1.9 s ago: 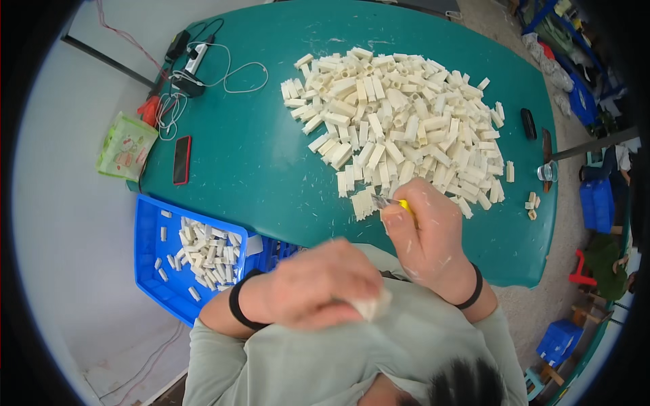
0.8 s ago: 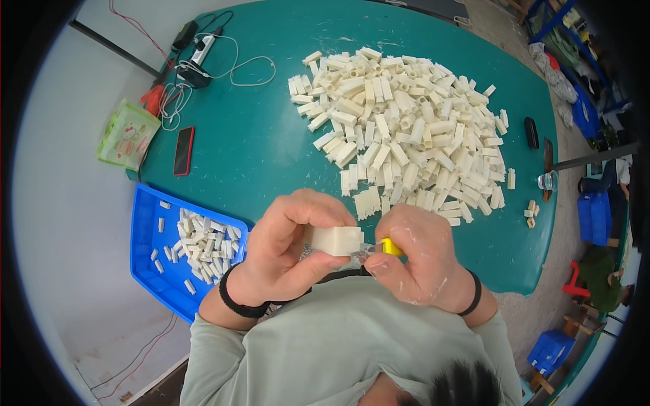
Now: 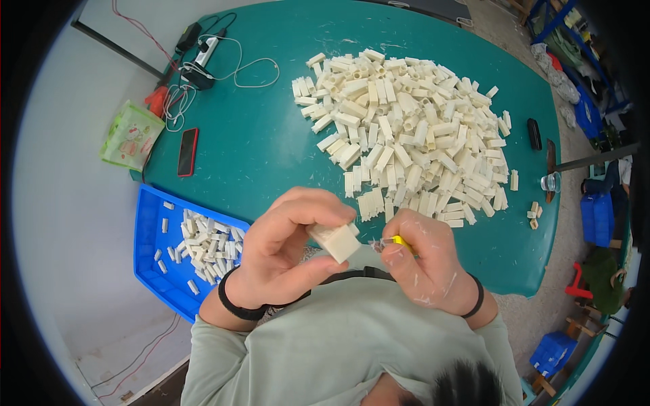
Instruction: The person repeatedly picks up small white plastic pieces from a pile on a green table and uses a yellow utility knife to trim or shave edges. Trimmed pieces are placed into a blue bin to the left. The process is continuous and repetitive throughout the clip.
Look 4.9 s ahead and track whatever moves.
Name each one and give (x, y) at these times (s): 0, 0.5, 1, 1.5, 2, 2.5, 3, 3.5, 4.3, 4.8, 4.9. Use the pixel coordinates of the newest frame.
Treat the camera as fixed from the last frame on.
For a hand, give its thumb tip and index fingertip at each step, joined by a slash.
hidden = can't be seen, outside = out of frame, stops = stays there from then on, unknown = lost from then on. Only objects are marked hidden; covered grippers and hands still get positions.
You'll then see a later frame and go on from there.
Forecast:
yellow utility knife: (397, 241) (397, 237) (394, 242) (409, 247) (403, 232) (401, 236) (399, 235) (433, 205) (438, 195) (441, 189) (437, 198)
white rectangular plastic piece: (335, 240) (345, 239) (324, 199) (367, 240) (367, 211) (375, 196) (369, 191) (243, 198) hidden hidden hidden
white rectangular plastic piece: hidden hidden hidden hidden hidden hidden hidden hidden (384, 158) (394, 170) (394, 183)
left hand: (344, 266)/(343, 222) (343, 246)/(348, 249) (333, 214)/(295, 169) (356, 252)/(364, 200) (358, 234)/(350, 219) (344, 233)/(359, 222) (340, 232)/(349, 219) (237, 208)/(231, 202) (384, 166)/(378, 149) (394, 183)/(396, 157) (393, 197)/(397, 167)
right hand: (375, 253)/(392, 249) (374, 241)/(393, 242) (364, 253)/(378, 238) (379, 253)/(385, 243) (383, 244)/(393, 236) (378, 247)/(395, 241) (377, 243)/(395, 238) (425, 210)/(420, 217) (463, 185)/(453, 197) (444, 190)/(434, 201) (434, 200)/(427, 209)

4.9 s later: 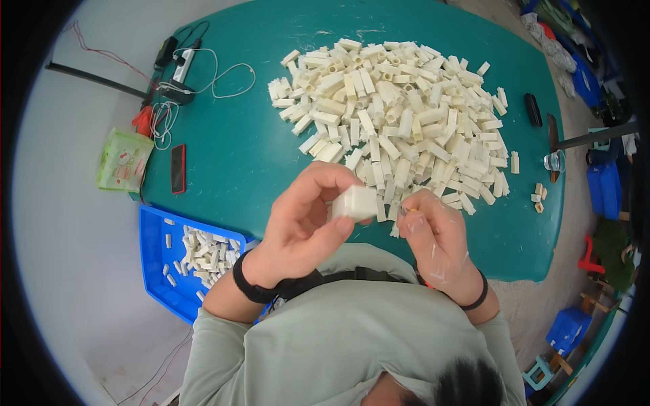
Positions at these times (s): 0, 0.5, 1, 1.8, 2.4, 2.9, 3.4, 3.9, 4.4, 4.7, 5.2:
yellow utility knife: (410, 211) (383, 260) (381, 262) (383, 244) (367, 272) (390, 228) (366, 255) (377, 225) (374, 255) (379, 255) (387, 259)
white rectangular plastic piece: (353, 204) (317, 252) (316, 262) (288, 239) (304, 272) (310, 305) (301, 259) (315, 290) (283, 256) (287, 255) (325, 252)
left hand: (352, 221)/(356, 185) (338, 263)/(301, 236) (338, 273)/(302, 254) (305, 270)/(297, 210) (321, 298)/(299, 251) (313, 324)/(311, 285) (315, 263)/(293, 249) (322, 279)/(304, 283) (307, 274)/(278, 243) (307, 274)/(263, 241) (315, 273)/(303, 228)
right hand: (404, 217)/(401, 223) (355, 275)/(376, 260) (351, 278)/(378, 262) (360, 256)/(380, 251) (337, 290)/(365, 269) (359, 243)/(383, 236) (340, 265)/(360, 257) (353, 233)/(376, 234) (345, 270)/(363, 255) (343, 270)/(358, 253) (340, 267)/(353, 248)

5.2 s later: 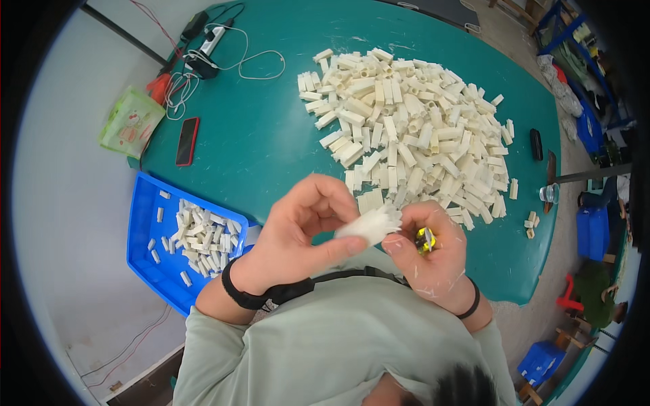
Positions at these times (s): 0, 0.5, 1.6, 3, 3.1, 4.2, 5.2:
yellow utility knife: (426, 239) (416, 246) (403, 225) (419, 216) (418, 218) (408, 236) (410, 245)
white rectangular plastic piece: (370, 226) (363, 199) (333, 192) hidden hidden hidden hidden
white rectangular plastic piece: hidden hidden hidden (369, 200) (364, 202) (355, 225) (356, 238)
left hand: (358, 246)/(355, 200) (351, 229)/(341, 201) (311, 208)/(306, 204) (373, 219)/(381, 177) (375, 223)/(378, 178) (369, 244)/(350, 205) (369, 260)/(359, 221)
right hand: (381, 243)/(395, 226) (396, 257)/(401, 242) (388, 230)/(392, 226) (408, 221)/(411, 219) (405, 224)/(409, 221) (382, 245)/(406, 237) (384, 255)/(408, 243)

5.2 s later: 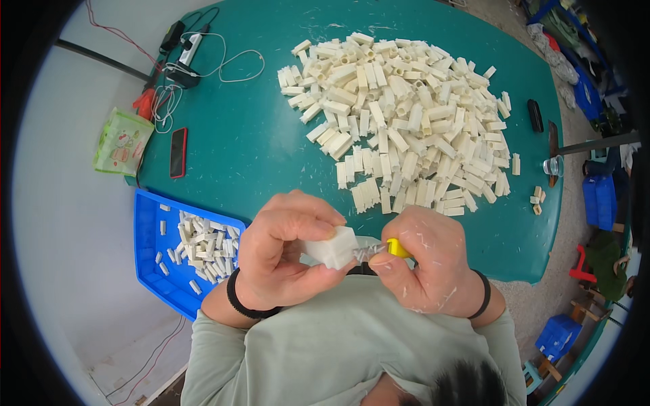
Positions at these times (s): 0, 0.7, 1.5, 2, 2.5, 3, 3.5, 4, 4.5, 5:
yellow utility knife: (394, 247) (404, 219) (407, 213) (406, 232) (395, 250) (394, 244) (397, 227) (397, 217) (404, 228) (406, 241)
white rectangular plastic piece: (331, 247) (351, 268) (347, 263) (341, 246) (335, 258) (336, 266) (322, 246) (341, 250) (354, 218) (339, 221)
left hand: (350, 266)/(328, 231) (362, 285)/(358, 255) (359, 288)/(360, 257) (363, 261)/(348, 221) (331, 278)/(327, 235) (319, 273)/(330, 247) (334, 265)/(317, 232) (329, 241)/(326, 236) (339, 245)/(330, 176) (343, 245)/(317, 209)
right hand: (366, 260)/(393, 244) (376, 231)/(400, 223) (377, 231)/(402, 219) (364, 262)/(389, 234) (375, 266)/(391, 254) (369, 259)/(394, 240) (378, 238)/(391, 236) (373, 220)/(389, 226) (364, 237)/(374, 222) (379, 257)/(390, 242)

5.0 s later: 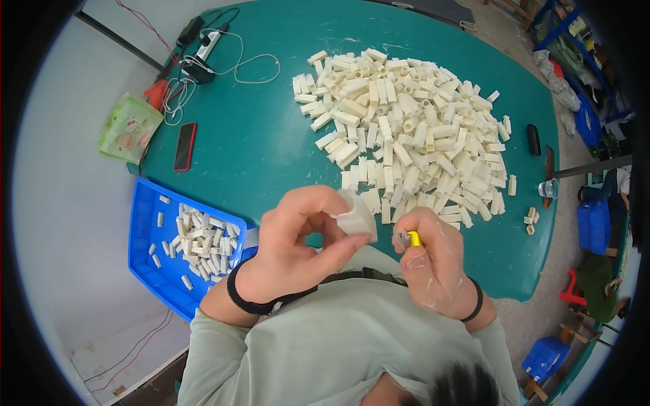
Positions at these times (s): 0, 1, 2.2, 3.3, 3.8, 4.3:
yellow utility knife: (413, 239) (395, 226) (431, 186) (394, 244) (400, 235) (396, 237)
white rectangular plastic piece: (354, 216) (366, 185) hidden hidden hidden hidden
white rectangular plastic piece: (345, 181) (345, 181) (342, 185) (342, 227) (340, 222) (334, 226)
left hand: (355, 240)/(337, 202) (350, 227)/(352, 217) (350, 195)/(344, 171) (352, 249)/(345, 208) (351, 246)/(350, 204) (352, 236)/(335, 205)
right hand: (389, 251)/(398, 239) (372, 230)/(391, 228) (431, 192)/(424, 204) (372, 254)/(387, 247) (376, 244)/(391, 239) (371, 248)/(390, 240)

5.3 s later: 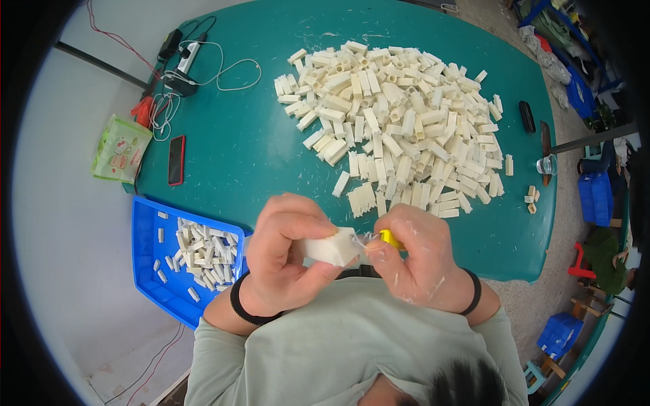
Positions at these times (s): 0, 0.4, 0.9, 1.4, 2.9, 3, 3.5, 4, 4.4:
yellow utility knife: (387, 236) (386, 224) (382, 239) (385, 230) (387, 214) (386, 220) (382, 239) (391, 230) (380, 231)
white rectangular plastic piece: (333, 247) (308, 212) (326, 233) (327, 242) (325, 246) (320, 240) (350, 230) (350, 198) (356, 190)
left hand: (351, 262)/(335, 238) (341, 242)/(319, 186) (340, 251)/(324, 213) (339, 265)/(328, 227) (335, 248)/(323, 230) (332, 247)/(320, 222) (338, 245)/(333, 186) (333, 228)/(318, 206) (337, 226)/(330, 219)
right hand: (361, 242)/(385, 234) (371, 232)/(382, 233) (357, 254)/(377, 242) (357, 244)/(385, 230) (370, 221)/(384, 226) (368, 232)/(382, 232) (353, 262)/(370, 241) (369, 245)/(382, 235) (356, 244)/(374, 237)

